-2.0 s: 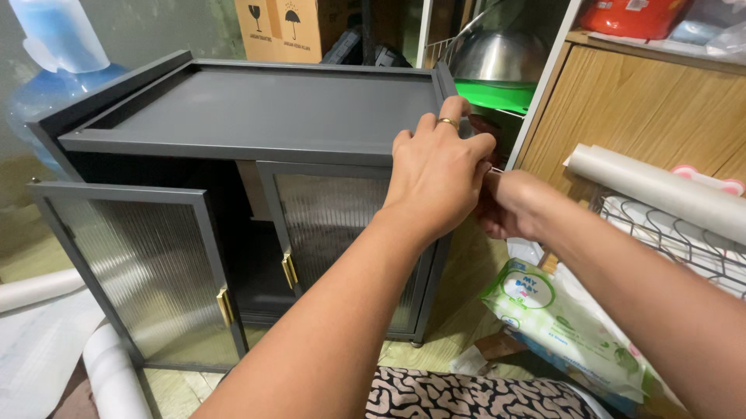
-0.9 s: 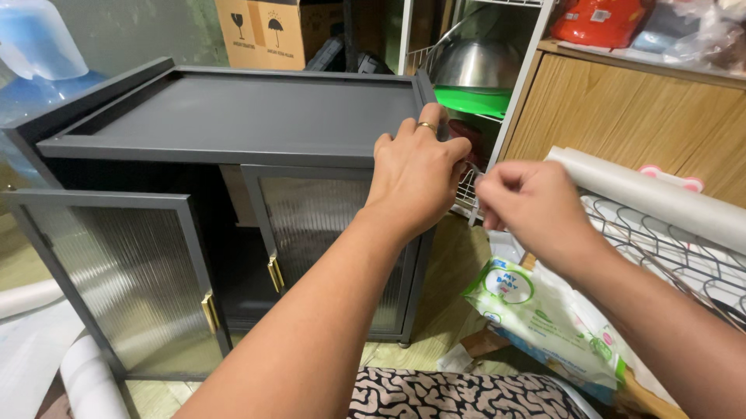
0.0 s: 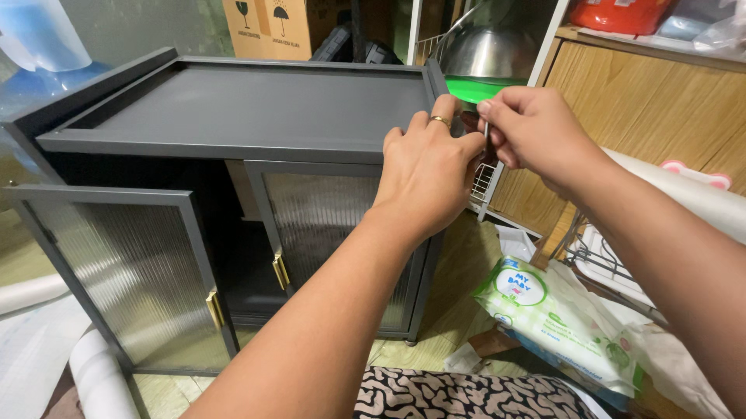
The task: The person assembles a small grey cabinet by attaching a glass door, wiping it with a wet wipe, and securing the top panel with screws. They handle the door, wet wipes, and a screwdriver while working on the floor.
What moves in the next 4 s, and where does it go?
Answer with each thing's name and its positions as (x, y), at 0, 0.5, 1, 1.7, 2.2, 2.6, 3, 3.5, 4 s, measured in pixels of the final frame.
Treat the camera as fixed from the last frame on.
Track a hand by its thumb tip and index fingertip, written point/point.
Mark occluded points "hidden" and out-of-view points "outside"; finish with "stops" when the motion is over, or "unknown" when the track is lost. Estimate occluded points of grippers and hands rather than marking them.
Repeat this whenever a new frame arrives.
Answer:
grey cabinet: (251, 196) (248, 196) (252, 202) (261, 197) (277, 187) (291, 180) (287, 185) (262, 216) (262, 216)
grey-framed ribbed glass door: (128, 285) (128, 285) (128, 285) (128, 285) (128, 285) (128, 285) (128, 285) (156, 310) (121, 307)
small metal hex key: (486, 136) (481, 159) (484, 135) (488, 135) (521, 180) (540, 206) (489, 190) (357, 210) (196, 235)
left hand: (474, 164)/(478, 152) (472, 163)/(476, 144) (423, 171)/(419, 143) (429, 152)/(413, 139) (440, 141)/(423, 131) (453, 129)/(434, 120) (392, 139)/(396, 113) (107, 224)/(115, 217) (35, 280)/(34, 253)
right hand: (482, 106)/(486, 131) (469, 115)/(478, 134) (478, 125)/(476, 135) (480, 117)/(476, 127) (546, 140)/(539, 145) (542, 187)/(536, 189) (475, 200)/(472, 195) (261, 233)/(269, 215) (170, 251)/(171, 247)

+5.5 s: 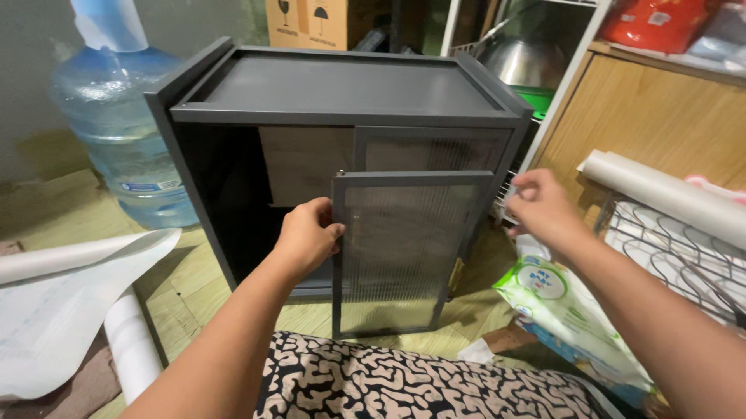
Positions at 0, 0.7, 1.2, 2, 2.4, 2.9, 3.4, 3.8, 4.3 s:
grey-framed ribbed glass door: (402, 256) (427, 273) (443, 264) (475, 243) (483, 285) (497, 286) (501, 274) (492, 278) (447, 247)
white wet wipe: (533, 247) (533, 247) (611, 271) (446, 168) (485, 118) (509, 73) (538, 47) (582, 64) (496, 109)
left hand: (343, 229)/(341, 220) (382, 280)/(384, 276) (392, 262)/(393, 257) (405, 118)/(417, 152) (367, 141)/(394, 175) (382, 141)/(412, 183) (382, 130)/(425, 177) (351, 139)/(398, 187) (284, 131)/(335, 164)
right hand: (512, 202)/(517, 188) (623, 300)/(618, 289) (643, 278)/(643, 274) (465, 189)/(481, 176) (455, 202)/(469, 135) (441, 173)/(474, 80) (466, 127)/(503, 46) (482, 118)/(538, 44) (418, 205)/(455, 108)

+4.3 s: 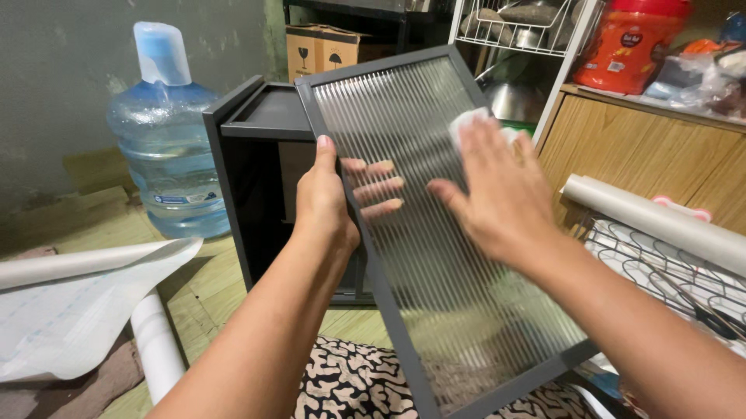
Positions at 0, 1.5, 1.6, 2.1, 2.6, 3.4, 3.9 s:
grey-framed ribbed glass door: (443, 233) (380, 181) (370, 181) (420, 182) (423, 184) (420, 185) (453, 225)
white wet wipe: (478, 128) (481, 170) (478, 183) (366, 185) (398, 150) (383, 168) (380, 119)
left hand: (321, 141)/(358, 167) (239, 128)/(294, 141) (229, 132)/(287, 142) (274, 125)/(322, 141) (273, 129)/(323, 144) (279, 127)/(327, 146) (325, 130)/(365, 146)
right hand: (422, 194)/(448, 125) (441, 241)/(463, 162) (441, 255)/(462, 174) (361, 287)/(352, 201) (373, 248)/(386, 161) (371, 259)/(375, 174) (369, 211)/(374, 125)

